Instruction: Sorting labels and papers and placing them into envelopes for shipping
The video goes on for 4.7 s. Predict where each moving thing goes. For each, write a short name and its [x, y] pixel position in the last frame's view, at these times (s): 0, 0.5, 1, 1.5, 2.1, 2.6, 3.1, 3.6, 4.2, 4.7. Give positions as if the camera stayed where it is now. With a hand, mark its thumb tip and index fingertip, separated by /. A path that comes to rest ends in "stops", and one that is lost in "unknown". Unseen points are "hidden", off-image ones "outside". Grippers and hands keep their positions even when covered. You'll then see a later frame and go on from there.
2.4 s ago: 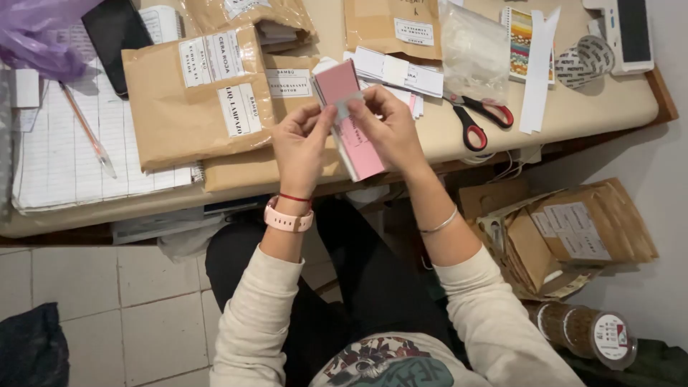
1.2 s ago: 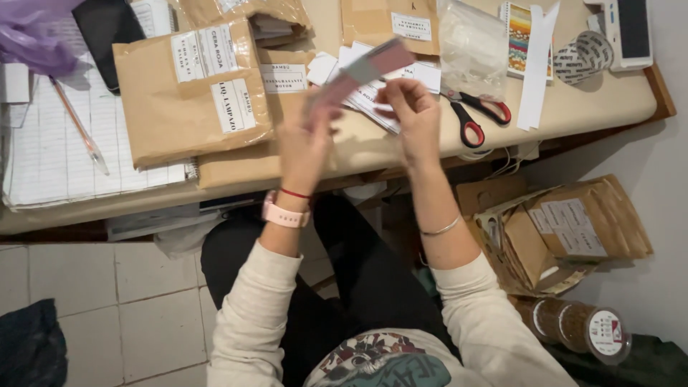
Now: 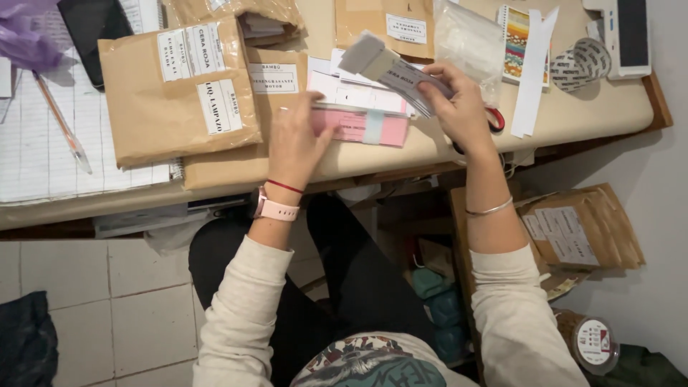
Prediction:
white CERA ROJA label bundle: [389, 73] [369, 104] [367, 111] [369, 136] [369, 136] [369, 136] [369, 136] [396, 109] [391, 108] [369, 117]
taped white label bundle printed ORA: [349, 67] [349, 67] [349, 67] [349, 67] [349, 67] [349, 67] [349, 67] [349, 67] [349, 67] [425, 10]
small scrap of tape: [376, 65] [357, 98] [343, 96] [248, 165] outside outside hidden hidden hidden hidden
left hand: [338, 127]/[323, 101] [316, 92]/[312, 91] [332, 102]/[328, 93] [251, 188]/[232, 172] outside outside [143, 372]/[137, 364] [368, 132]/[372, 121] [368, 123]/[368, 107] [358, 103]/[359, 72]
right hand: [423, 85]/[417, 79] [400, 114]/[398, 102] [371, 113]/[374, 83] [255, 170]/[253, 160] outside outside outside/[163, 386] [402, 121]/[405, 99] [396, 123]/[397, 103] [407, 81]/[412, 44]

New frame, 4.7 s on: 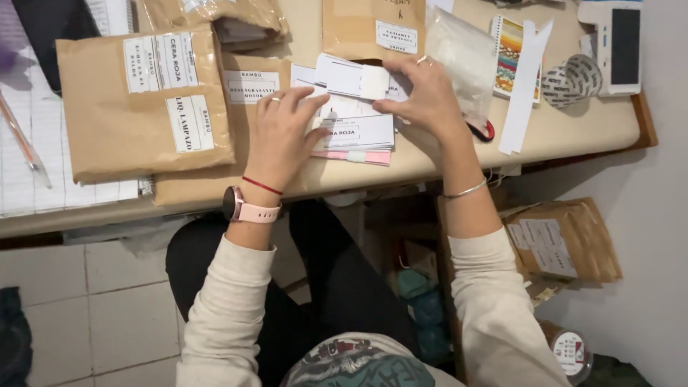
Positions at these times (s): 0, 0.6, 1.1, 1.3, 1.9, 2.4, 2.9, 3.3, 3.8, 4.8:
taped white label bundle printed ORA: [363, 81] [337, 109] [317, 127] [308, 131] [319, 121] [316, 122] [328, 164] [333, 164] [323, 164] [323, 164]
taped white label bundle: hidden [327, 112] [327, 112] [327, 112] [327, 112] [327, 112] [327, 112] [327, 112] [337, 97] [306, 169]
left hand: [325, 129]/[324, 99] [333, 116]/[340, 122] [325, 108]/[330, 103] [320, 105]/[321, 107] [320, 111]/[316, 109] [310, 113]/[308, 117] [337, 164]/[327, 106] [337, 176]/[331, 129] [344, 174]/[334, 133] [298, 138]/[301, 106]
right hand: [377, 106]/[383, 68] [339, 140]/[356, 94] [339, 122]/[347, 114] [329, 121]/[338, 114] [345, 103]/[344, 98] [350, 110]/[343, 107] [331, 136]/[334, 132] [344, 132]/[364, 103] [371, 103]/[373, 77] [361, 145]/[404, 107]

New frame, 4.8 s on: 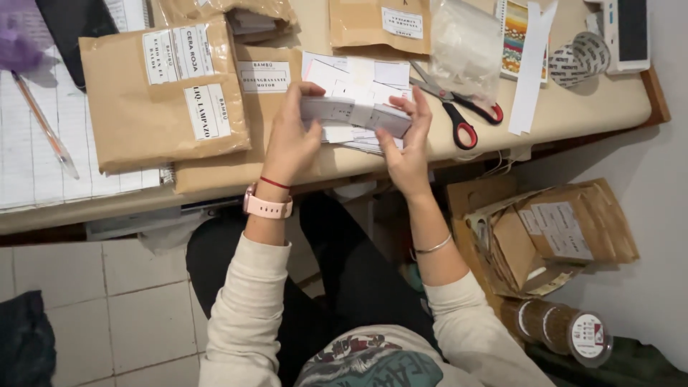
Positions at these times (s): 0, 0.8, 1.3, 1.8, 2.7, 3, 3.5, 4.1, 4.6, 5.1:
taped white label bundle: [356, 113] [314, 99] [291, 71] [344, 109] [311, 78] [309, 80] [325, 77] [402, 130] [400, 116] [401, 131]
white and pink label bundle: [355, 88] [354, 89] [354, 90] [337, 72] [323, 48] [324, 43] [333, 41] [384, 92] stops
stack of LIQ. LAMPAZO labels: [357, 67] [357, 67] hidden hidden [375, 99] [398, 59] [397, 78] [497, 97] [490, 115] [326, 124]
left hand: [317, 123]/[320, 89] [300, 90]/[310, 77] [287, 104]/[279, 75] [326, 110]/[327, 87] [274, 113]/[286, 68] [273, 107]/[282, 66] [279, 113]/[288, 66] [375, 156]/[391, 116] [410, 171]/[408, 97] [256, 79]/[300, 86]
right hand: [379, 128]/[422, 88] [384, 54]/[364, 56] [368, 78]/[368, 74] [365, 65]/[357, 62] [352, 117]/[371, 87] [375, 67]/[380, 47] [374, 77]/[379, 57] [464, 93]/[487, 66] [447, 110]/[461, 92] [338, 149]/[343, 138]

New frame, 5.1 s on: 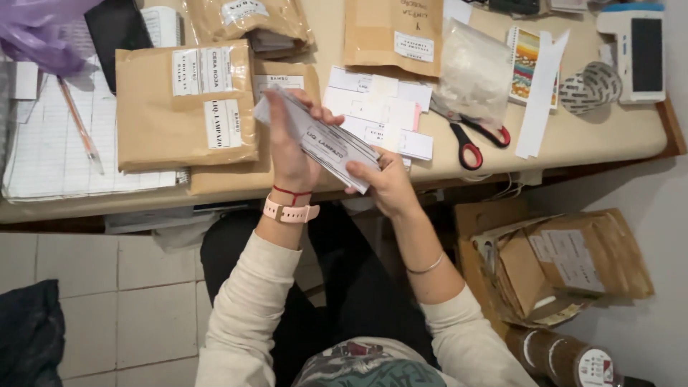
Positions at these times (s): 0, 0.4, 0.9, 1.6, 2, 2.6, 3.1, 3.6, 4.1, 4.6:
stack of LIQ. LAMPAZO labels: [319, 140] [304, 137] [325, 97] [356, 113] [350, 113] [336, 112] [325, 123] [301, 125] [301, 130] [309, 125]
left hand: [264, 95]/[305, 102] [236, 107]/[286, 85] [321, 106]/[327, 115] [320, 108]/[330, 124] [319, 111]/[317, 125] [331, 106]/[325, 114] [338, 112]/[345, 112] [310, 126]/[301, 84] [280, 114]/[315, 108] [299, 101]/[320, 89]
right hand: [339, 163]/[345, 153] [334, 156]/[341, 135] [340, 129]/[360, 114] [366, 115]/[377, 112] [387, 115]/[389, 108] [366, 120]/[362, 110] [330, 145]/[353, 98] [342, 138]/[331, 129] [347, 142]/[348, 136] [351, 118]/[349, 129]

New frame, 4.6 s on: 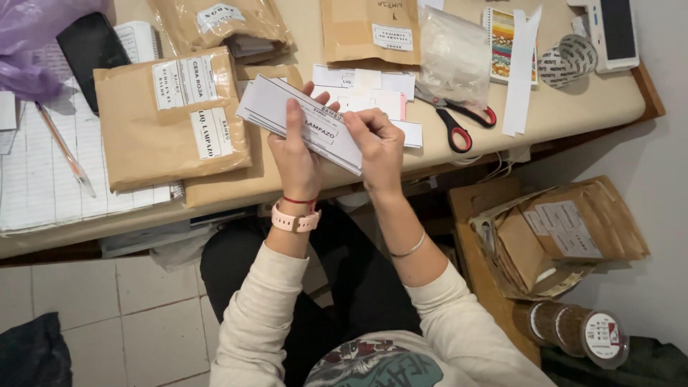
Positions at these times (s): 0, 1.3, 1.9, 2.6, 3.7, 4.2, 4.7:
stack of LIQ. LAMPAZO labels: [303, 124] [296, 134] [293, 133] [278, 117] [328, 103] [294, 97] [294, 97]
single wide LIQ. LAMPAZO label: hidden [337, 105] [319, 115] [301, 126] [336, 121] [320, 72] [305, 85]
red and black scissors: [444, 109] [444, 109] [444, 109] [444, 109] [444, 109] [459, 131] [371, 178]
left hand: [292, 100]/[310, 87] [261, 98]/[305, 106] [255, 92]/[284, 74] [242, 120]/[306, 92] [348, 114]/[354, 110] [329, 97]/[324, 90] [314, 96]/[308, 98]
right hand: [344, 113]/[343, 123] [368, 102]/[369, 94] [350, 124]/[356, 108] [325, 131]/[338, 123] [439, 108]/[442, 104] [462, 171]/[489, 149] [361, 221]/[366, 195]

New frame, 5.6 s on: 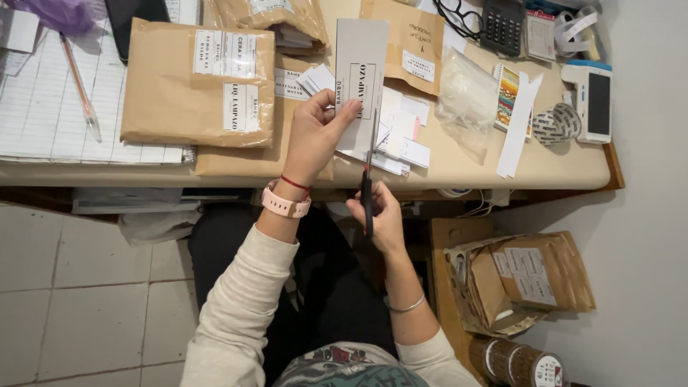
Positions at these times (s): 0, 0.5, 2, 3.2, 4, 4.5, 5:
single wide LIQ. LAMPAZO label: [359, 88] [359, 88] [392, 126] [393, 128] [353, 91] [343, 147] [49, 380]
red and black scissors: [368, 174] [367, 172] [392, 182] [397, 165] [451, 122] [460, 137] hidden
left hand: [353, 107]/[346, 112] [353, 108]/[347, 113] [387, 140]/[374, 146] [415, 159]/[402, 159] [374, 117]/[365, 112] [339, 173]/[336, 162] outside
right hand: [348, 202]/[359, 196] [346, 198]/[358, 199] [366, 183]/[375, 184] [368, 179]/[375, 179] [453, 148]/[463, 138] [345, 148]/[351, 136] [80, 364]/[95, 361]

